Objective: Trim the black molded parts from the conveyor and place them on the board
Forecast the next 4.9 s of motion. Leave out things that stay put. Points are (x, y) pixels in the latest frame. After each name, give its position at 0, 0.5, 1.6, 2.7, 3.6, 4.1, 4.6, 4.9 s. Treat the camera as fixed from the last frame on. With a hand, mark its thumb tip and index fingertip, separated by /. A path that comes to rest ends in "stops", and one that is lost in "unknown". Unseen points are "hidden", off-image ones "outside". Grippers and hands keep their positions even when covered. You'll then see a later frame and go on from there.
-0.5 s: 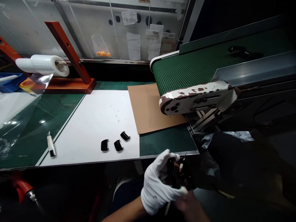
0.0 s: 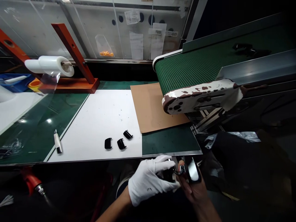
glossy black molded cover: (168, 172) (173, 172) (169, 176) (154, 124) stops
glossy black molded cover: (193, 171) (200, 180) (176, 188) (184, 161) (172, 165) (169, 181) (173, 172) (171, 168)
black plastic sprue: (181, 170) (187, 174) hidden (197, 166) (180, 163) (179, 177) (181, 170) (179, 171)
cream-handled trimming knife: hidden hidden (187, 178) (201, 170) (196, 170) (190, 179) (197, 168) (184, 169)
left hand: (180, 188)/(181, 171) (190, 191)/(184, 171) (174, 192)/(170, 183) unknown
right hand: (183, 169)/(179, 172) (187, 178)/(187, 175) (172, 180)/(176, 183) (195, 162)/(191, 169) (181, 161)/(177, 163) (181, 171)/(175, 175) (182, 164)/(179, 171) (176, 168)/(179, 177)

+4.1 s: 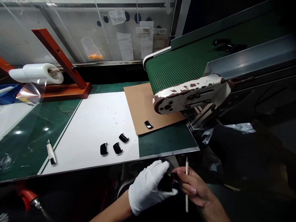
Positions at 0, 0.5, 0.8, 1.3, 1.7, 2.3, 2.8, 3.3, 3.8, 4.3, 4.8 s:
glossy black molded cover: (165, 183) (170, 173) (169, 168) (173, 165) (174, 167) (178, 175) (176, 171) (176, 171) (174, 169) (175, 169) (174, 166)
black plastic sprue: (175, 178) (178, 170) (176, 171) hidden hidden hidden hidden hidden hidden hidden hidden
cream-handled trimming knife: (187, 179) (193, 166) (181, 168) (232, 160) (196, 170) (186, 167) (184, 166) (183, 167) stops
left hand: (175, 194)/(167, 164) (179, 178)/(177, 170) (168, 173)/(171, 167) (184, 178)/(176, 145) (189, 184)/(175, 146) (194, 194)/(178, 147) (192, 187)/(176, 146) (195, 187)/(174, 147) (188, 180)/(173, 145) (190, 184)/(173, 144) (190, 179)/(173, 143)
right hand: (177, 171)/(172, 175) (177, 164)/(176, 171) (173, 168)/(176, 177) (234, 145)/(225, 146) (202, 180)/(187, 172) (181, 215)/(182, 174) (181, 206)/(182, 167) (181, 205)/(182, 169) (179, 197)/(184, 174) (179, 204)/(181, 169) (182, 198)/(186, 176)

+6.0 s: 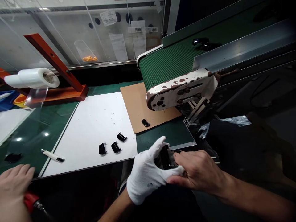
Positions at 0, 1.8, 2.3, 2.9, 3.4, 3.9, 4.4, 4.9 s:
glossy black molded cover: (146, 123) (146, 123) (147, 123) (158, 141) (168, 158) (167, 156) (166, 156) (165, 154)
glossy black molded cover: (165, 157) (110, 125) stops
cream-handled trimming knife: (174, 162) hidden hidden hidden (176, 154) (174, 153) stops
left hand: (180, 169)/(165, 137) (114, 125)/(111, 122) (151, 123)/(148, 117) (168, 150)/(154, 125) (183, 178)/(166, 134) (181, 172)/(164, 134) (180, 169)/(165, 136) (179, 166)/(163, 135)

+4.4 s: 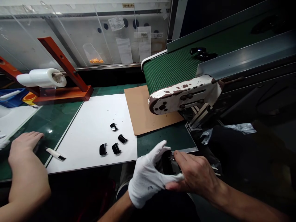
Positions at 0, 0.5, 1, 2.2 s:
glossy black molded cover: (166, 162) (165, 160) (164, 161) (162, 157)
left hand: (180, 176)/(166, 141) (179, 173)/(163, 140) (172, 172)/(159, 140) (176, 173)/(159, 138)
right hand: (167, 190)/(174, 162) (165, 185)/(172, 153) (164, 186)/(170, 154) (178, 183)/(174, 161)

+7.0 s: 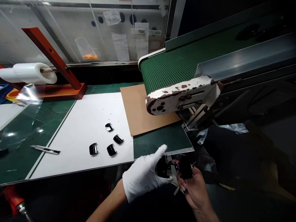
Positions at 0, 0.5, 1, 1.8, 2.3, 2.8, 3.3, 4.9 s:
cream-handled trimming knife: (180, 185) (175, 190) (163, 202) (196, 176) (186, 175) (187, 176) (192, 170) (196, 175)
glossy black molded cover: (162, 166) (162, 170) (163, 168) (161, 174) (162, 178) (163, 181) (175, 181) (162, 180)
black molded cover with sprue: (185, 167) (184, 166) (181, 170) (184, 171) (174, 172) (177, 173) (193, 170) (191, 160)
left hand: (170, 181)/(166, 145) (171, 179)/(160, 152) (173, 177)/(162, 150) (172, 181)/(175, 169) (166, 189)/(168, 174) (172, 193)/(174, 174) (190, 194)/(185, 165) (174, 192)/(174, 168)
right hand: (181, 170)/(175, 166) (174, 168)/(173, 166) (172, 170)/(167, 172) (175, 174)/(178, 174) (175, 169)/(181, 185) (173, 176)/(178, 181) (182, 173)/(178, 171) (191, 166)/(187, 166)

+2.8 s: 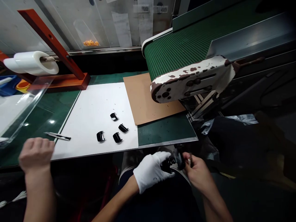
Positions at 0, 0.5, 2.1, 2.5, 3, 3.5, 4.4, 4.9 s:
cream-handled trimming knife: (190, 161) (195, 155) (199, 159) (198, 158) (222, 154) (231, 162) (188, 166) (189, 167)
glossy black molded cover: (166, 165) (178, 164) (165, 164) (166, 164) (161, 161) (156, 149) (168, 147) (165, 150)
black molded cover with sprue: (179, 158) (197, 154) (195, 145) (192, 144) (225, 135) hidden hidden hidden
left hand: (174, 175)/(176, 159) (193, 174)/(189, 150) (177, 174)/(177, 153) (177, 174)/(177, 154) (171, 170)/(169, 148) (165, 158)/(160, 133) (175, 165)/(159, 127) (174, 166)/(160, 127)
right hand: (176, 160)/(180, 165) (185, 157)/(181, 156) (194, 151)/(190, 151) (192, 151)/(190, 151) (222, 140)/(224, 144) (233, 143)/(230, 148) (180, 155)/(177, 155) (174, 160)/(172, 157)

